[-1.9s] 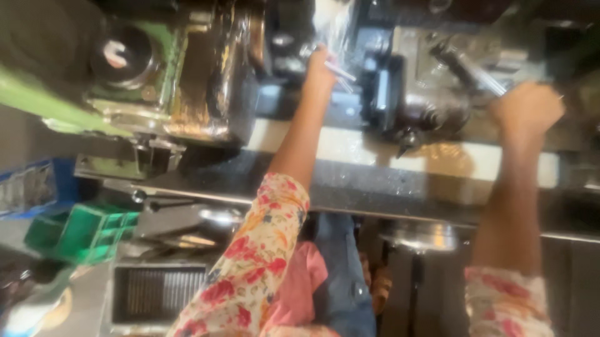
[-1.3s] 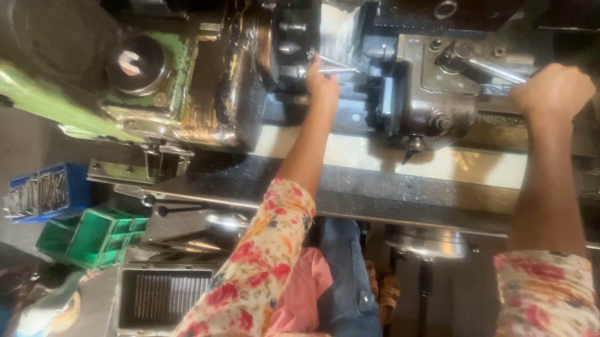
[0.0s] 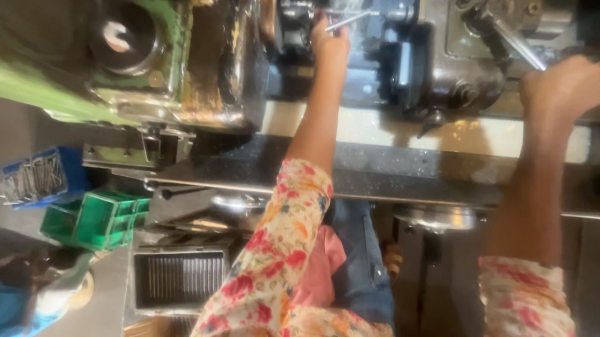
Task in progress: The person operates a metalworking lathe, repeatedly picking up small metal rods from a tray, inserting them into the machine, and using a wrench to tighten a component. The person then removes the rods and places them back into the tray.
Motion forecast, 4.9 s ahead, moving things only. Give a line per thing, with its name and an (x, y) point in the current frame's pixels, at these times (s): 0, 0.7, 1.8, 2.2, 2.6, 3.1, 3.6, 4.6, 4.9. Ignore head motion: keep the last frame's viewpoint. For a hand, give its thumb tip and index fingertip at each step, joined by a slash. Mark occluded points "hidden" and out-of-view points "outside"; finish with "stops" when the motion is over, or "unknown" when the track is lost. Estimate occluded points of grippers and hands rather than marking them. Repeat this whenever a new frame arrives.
pink cloth: (321, 267) (321, 267) (296, 291) (299, 293) (299, 295) (286, 282) stops
chrome tailstock lever with black knob: (517, 43) (537, 41) hidden hidden hidden hidden hidden hidden hidden
slim steel rod: (346, 21) hidden hidden hidden (263, 267) (295, 260) (186, 279) hidden hidden
small metal clamp ring (lathe dog): hidden hidden (264, 252) (277, 270) (279, 276) (337, 259) (386, 244) (382, 231) (377, 238)
small metal wrench: hidden hidden hidden hidden hidden hidden (406, 250) (399, 234) (392, 239)
left hand: (344, 12)/(325, 5) outside (280, 242)/(275, 257) (294, 259)/(283, 268) (290, 260)/(287, 264) (278, 257)/(292, 249) (188, 265)/(180, 257) (214, 314)/(200, 322) (212, 308)/(195, 314)
right hand: (544, 76)/(559, 77) (528, 215)/(549, 215) (303, 241)/(297, 247) (311, 249)/(309, 256) (297, 259)/(303, 262) (310, 258)/(312, 254) (394, 249)/(401, 245) (396, 239)/(400, 235) (389, 244)/(392, 240)

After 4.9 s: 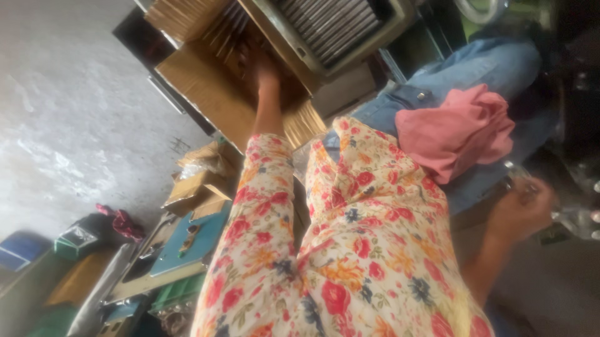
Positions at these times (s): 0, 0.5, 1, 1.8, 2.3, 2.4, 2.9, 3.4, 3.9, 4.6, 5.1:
slim steel rod: hidden hidden hidden hidden hidden hidden hidden hidden hidden (478, 131) (486, 148)
small metal clamp ring (lathe dog): (511, 168) (490, 162) (498, 119) (509, 141) (511, 145) (512, 150) (507, 141) (501, 131) (493, 136) (515, 118) (535, 115)
small metal wrench: (527, 183) (501, 179) (513, 139) (524, 171) (522, 163) (517, 164) (457, 172) (513, 165) (518, 173) (546, 165) (550, 152)
left hand: (264, 41)/(241, 25) (264, 44)/(251, 41) (443, 42)/(451, 36) (498, 146)/(509, 134) (518, 152)/(523, 143) (519, 165)/(532, 151) (482, 186)/(513, 180) (508, 145)/(506, 139) (499, 159)/(498, 133) (513, 136)/(506, 135) (532, 137)/(512, 133)
right hand: (516, 182)/(522, 183) (497, 173)/(502, 179) (508, 136)/(516, 136) (520, 162)/(526, 163) (528, 172)/(520, 163) (529, 177)/(513, 163) (476, 160)/(463, 169) (509, 171)/(525, 167) (510, 181)/(516, 174) (539, 167)/(565, 169) (531, 161)/(552, 161)

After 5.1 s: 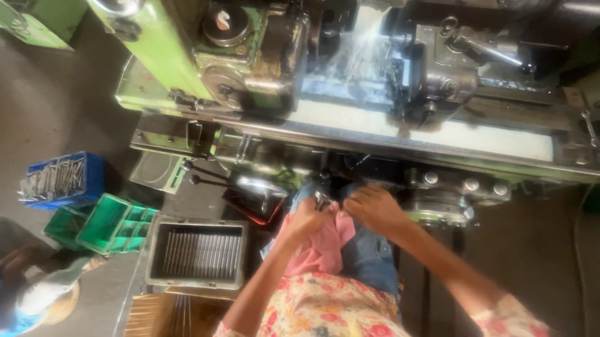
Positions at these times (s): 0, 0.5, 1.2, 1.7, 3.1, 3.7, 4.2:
slim steel rod: hidden (368, 34) (368, 34) (368, 34) (376, 62) (366, 50) (366, 46)
slim steel rod: (325, 232) (329, 236) (321, 230) (328, 219) (372, 76) (365, 51) (369, 45)
small metal clamp ring (lathe dog): (322, 200) (323, 197) (330, 193) (338, 180) (352, 58) (345, 43) (344, 43)
small metal clamp ring (lathe dog): hidden hidden (343, 32) (343, 32) hidden hidden (339, 48)
left hand: (335, 207)/(329, 214) (337, 200)/(332, 207) (335, 188)/(328, 205) (347, 175)/(341, 188) (356, 41)/(359, 34) (350, 30)/(353, 29) (361, 34)/(359, 26)
right hand: (346, 214)/(349, 206) (352, 190)/(363, 187) (343, 198)/(361, 196) (399, 192)/(412, 192) (510, 87)/(520, 84) (506, 82)/(519, 82) (508, 87)/(524, 86)

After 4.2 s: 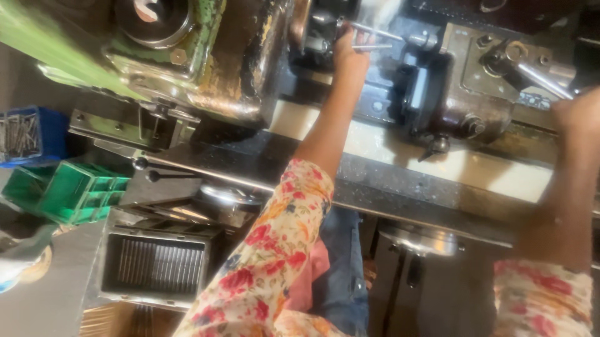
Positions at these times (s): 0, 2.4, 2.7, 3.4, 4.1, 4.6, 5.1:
pink cloth: (309, 273) (309, 273) (309, 273) (309, 273) (276, 280) (285, 281) (283, 275)
chrome tailstock lever with black knob: (542, 80) (542, 87) (548, 94) stops
slim steel rod: (367, 47) hidden (356, 57) (194, 276) hidden hidden (261, 291)
small metal clamp ring (lathe dog): (341, 23) hidden hidden (335, 12) hidden hidden hidden
small metal clamp ring (lathe dog): (330, 47) hidden (315, 53) (194, 273) (252, 265) (258, 294) hidden
right hand: (534, 114)/(554, 116) (541, 112)/(548, 106) (519, 254)/(537, 258) (359, 213)/(357, 211) (300, 237)/(290, 240) (298, 240)/(295, 251) (256, 258)/(272, 257)

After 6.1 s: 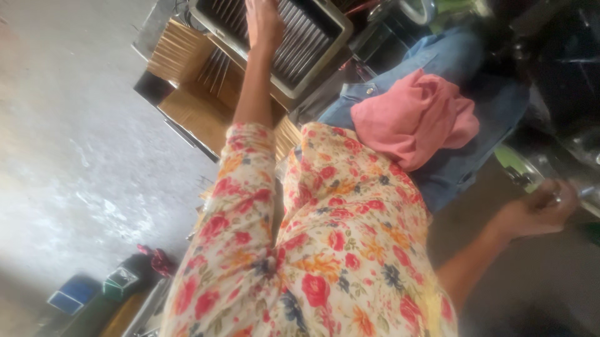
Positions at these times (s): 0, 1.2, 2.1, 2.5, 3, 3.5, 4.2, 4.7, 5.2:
small metal clamp ring (lathe dog): hidden (489, 125) (461, 137) (433, 121) (433, 105) (433, 88) (432, 67) (405, 76) (413, 79)
small metal wrench: (553, 198) (509, 142) (476, 151) (452, 135) (449, 123) (446, 110) hidden hidden hidden
left hand: (277, 3)/outside (241, 70)/(230, 57) (245, 73)/(242, 67) (268, 46)/(274, 37) (447, 115)/(472, 93) (426, 85)/(429, 88) (441, 81)/(447, 67) (413, 90)/(416, 77) (423, 90)/(421, 89)
right hand: (551, 181)/(556, 180) (503, 139)/(510, 138) (473, 148)/(479, 150) (448, 132)/(451, 131) (485, 125)/(488, 121) (447, 115)/(457, 106) (440, 99)/(435, 93) (437, 117)/(437, 105) (438, 107)/(449, 99)

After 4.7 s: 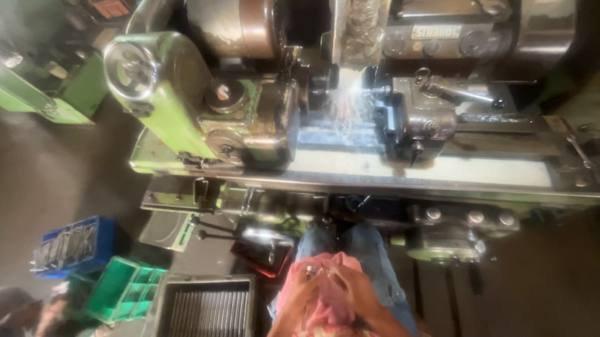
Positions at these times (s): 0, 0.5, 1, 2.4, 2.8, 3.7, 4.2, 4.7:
slim steel rod: (351, 91) (351, 91) (351, 91) (351, 91) (351, 91) (353, 94) (364, 115) (358, 111)
slim steel rod: hidden hidden (325, 282) (305, 311) (327, 233) (363, 102) (364, 119) (360, 108)
small metal clamp ring (lathe dog): hidden hidden hidden (328, 90) (328, 90) (330, 94) (332, 105) (334, 115)
small metal clamp ring (lathe dog): (310, 271) (316, 269) (311, 237) (306, 276) (320, 204) (338, 101) stops
left hand: (320, 274)/(318, 266) (327, 269)/(325, 269) (322, 235)/(322, 239) (313, 277)/(314, 284) (325, 213)/(328, 206) (354, 86)/(355, 81) (353, 98)/(349, 98) (352, 102)/(346, 97)
right hand: (333, 275)/(327, 269) (332, 270)/(333, 261) (329, 231)/(343, 238) (360, 273)/(360, 281) (487, 122)/(493, 130) (488, 119)/(500, 119) (494, 113)/(500, 104) (499, 107)/(504, 104)

